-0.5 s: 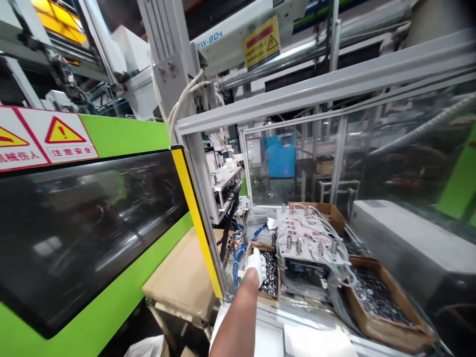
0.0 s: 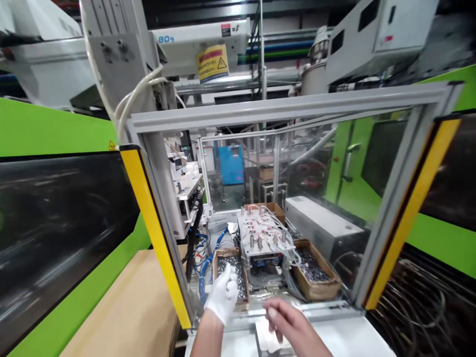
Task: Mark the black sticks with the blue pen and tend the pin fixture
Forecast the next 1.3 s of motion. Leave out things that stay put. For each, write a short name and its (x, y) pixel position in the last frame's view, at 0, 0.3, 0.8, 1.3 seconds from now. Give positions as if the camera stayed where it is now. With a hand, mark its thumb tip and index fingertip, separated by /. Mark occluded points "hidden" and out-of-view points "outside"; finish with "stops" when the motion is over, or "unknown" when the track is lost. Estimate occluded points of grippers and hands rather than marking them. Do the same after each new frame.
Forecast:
small metal pin: hidden (237, 299) (259, 233) (264, 215)
right hand: (265, 299)/(258, 297) (241, 310)/(234, 304) (260, 233)/(259, 235) (267, 217)/(265, 218)

